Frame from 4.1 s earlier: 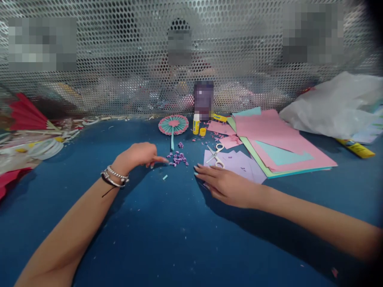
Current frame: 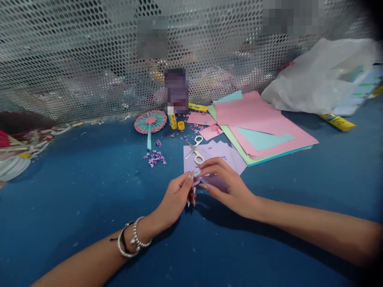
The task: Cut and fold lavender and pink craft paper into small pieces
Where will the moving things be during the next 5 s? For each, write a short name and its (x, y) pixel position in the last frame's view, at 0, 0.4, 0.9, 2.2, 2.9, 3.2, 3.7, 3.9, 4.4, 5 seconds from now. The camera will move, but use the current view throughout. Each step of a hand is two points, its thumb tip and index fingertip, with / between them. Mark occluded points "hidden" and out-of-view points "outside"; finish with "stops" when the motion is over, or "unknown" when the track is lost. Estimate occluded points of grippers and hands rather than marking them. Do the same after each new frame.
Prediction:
small lavender paper piece: (196, 177) (197, 178) (197, 177) (199, 180) (198, 175) (198, 182) (197, 185) (198, 190) (199, 182) (199, 179)
left hand: (195, 174)/(197, 189) (195, 172)/(197, 185) (198, 177)/(207, 177) (205, 182)/(212, 182) (197, 174)/(203, 180) (198, 180)/(199, 190) (198, 182)/(195, 197) (200, 185)/(191, 202) (199, 177)/(197, 186) (199, 177)/(195, 189)
right hand: (206, 185)/(199, 177) (205, 182)/(203, 182) (204, 178)/(203, 177) (201, 178)/(195, 177) (209, 173)/(198, 165) (205, 189)/(202, 183) (206, 204)/(199, 192) (206, 197)/(198, 196) (204, 182)/(201, 185) (205, 185)/(198, 177)

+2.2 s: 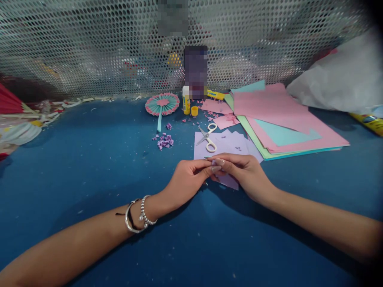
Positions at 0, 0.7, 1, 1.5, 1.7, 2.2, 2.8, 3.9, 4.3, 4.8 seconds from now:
small lavender paper piece: (214, 164) (213, 158) (213, 165) (212, 168) (212, 173) (213, 166) (214, 163) (216, 164) (214, 161) (214, 160)
left hand: (220, 166)/(226, 168) (212, 157)/(217, 165) (213, 163)/(212, 174) (214, 165)/(208, 181) (215, 168)/(202, 185) (214, 161)/(209, 170) (215, 160)/(208, 172) (217, 164)/(210, 174) (211, 158)/(213, 167) (216, 169)/(212, 163)
right hand: (217, 162)/(209, 160) (226, 157)/(214, 148) (221, 172)/(218, 166) (220, 188)/(216, 174) (221, 181)/(213, 179) (220, 166)/(216, 168) (220, 169)/(214, 160) (217, 171)/(220, 169) (218, 163)/(219, 165) (219, 158)/(218, 162)

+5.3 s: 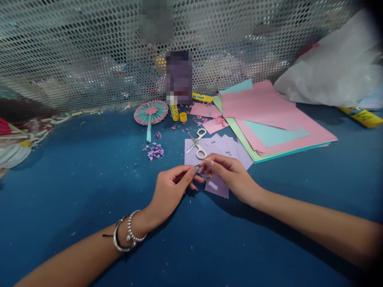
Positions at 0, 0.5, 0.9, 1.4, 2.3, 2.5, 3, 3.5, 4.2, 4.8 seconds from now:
small lavender paper piece: (200, 168) (198, 170) (201, 173) (201, 187) (202, 187) (201, 187) (199, 178) (204, 191) (205, 178) (203, 175)
left hand: (197, 171)/(201, 170) (194, 171)/(204, 177) (202, 173)/(203, 179) (206, 185)/(203, 192) (203, 183)/(197, 192) (203, 183)/(195, 192) (201, 173)/(197, 183) (212, 192)/(202, 197) (209, 180)/(206, 183) (207, 179)/(208, 181)
right hand: (206, 164)/(203, 171) (205, 171)/(208, 174) (207, 172)/(207, 175) (212, 190)/(209, 189) (211, 201)/(206, 193) (213, 207)/(208, 194) (214, 197)/(209, 191) (212, 202)/(210, 198) (211, 179)/(208, 180) (208, 174)/(207, 175)

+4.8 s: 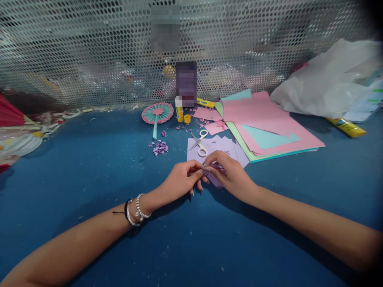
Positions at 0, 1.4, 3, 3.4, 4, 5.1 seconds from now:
white-handled scissors: (199, 143) (199, 143) (218, 154) (219, 159) (223, 151) (223, 159)
small lavender paper piece: (204, 168) (208, 172) (199, 160) (199, 163) (208, 175) (211, 177)
left hand: (208, 171)/(208, 174) (210, 171)/(207, 176) (199, 160)/(198, 160) (200, 161)/(200, 163) (207, 176)/(209, 178) (211, 178)/(213, 183)
right hand: (209, 167)/(208, 168) (208, 158)/(202, 144) (231, 157)/(222, 154) (238, 158)/(222, 159) (216, 163)/(218, 156) (212, 173)/(215, 164)

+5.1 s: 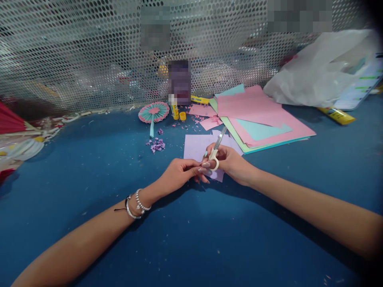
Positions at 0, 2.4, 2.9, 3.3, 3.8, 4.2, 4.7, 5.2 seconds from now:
white-handled scissors: (215, 151) hidden hidden hidden (205, 143) (202, 150) (203, 147) (209, 151)
small lavender paper piece: (205, 168) (190, 156) (193, 157) (185, 154) (184, 129) (186, 133) (185, 132) (194, 137)
left hand: (205, 169)/(208, 175) (192, 155)/(196, 156) (193, 158)/(197, 157) (192, 153)/(193, 153) (185, 129)/(188, 131) (186, 130)/(188, 133) (184, 129)/(189, 133) (196, 136)/(198, 139)

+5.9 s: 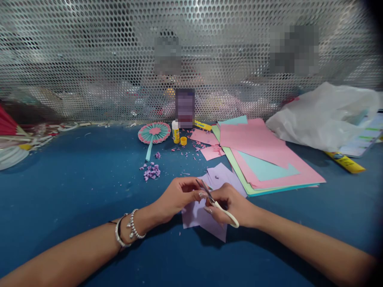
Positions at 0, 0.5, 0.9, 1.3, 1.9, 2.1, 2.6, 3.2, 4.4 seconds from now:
small lavender paper piece: (203, 191) (203, 190) (204, 189) (203, 186) (207, 192) (207, 192) (205, 194) (205, 193) (205, 200)
left hand: (208, 193)/(208, 194) (207, 191)/(209, 193) (206, 190)/(209, 193) (205, 184)/(209, 192) (209, 192)/(210, 196) (207, 192)/(202, 197) (205, 195)/(202, 204) (203, 196)/(202, 204) (206, 200)/(203, 206)
right hand: (208, 214)/(219, 218) (212, 212)/(221, 219) (212, 211)/(221, 220) (206, 212)/(220, 222) (210, 211)/(221, 222) (211, 209)/(220, 221) (213, 212)/(221, 221) (214, 213)/(222, 220) (213, 202)/(217, 208)

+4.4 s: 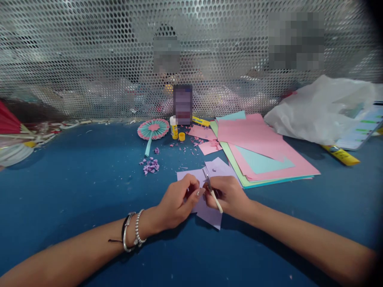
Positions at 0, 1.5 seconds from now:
white-handled scissors: (212, 192) (209, 211)
left hand: (200, 190)/(198, 195) (191, 189)/(194, 207)
right hand: (209, 193)/(213, 198) (206, 210)/(210, 217)

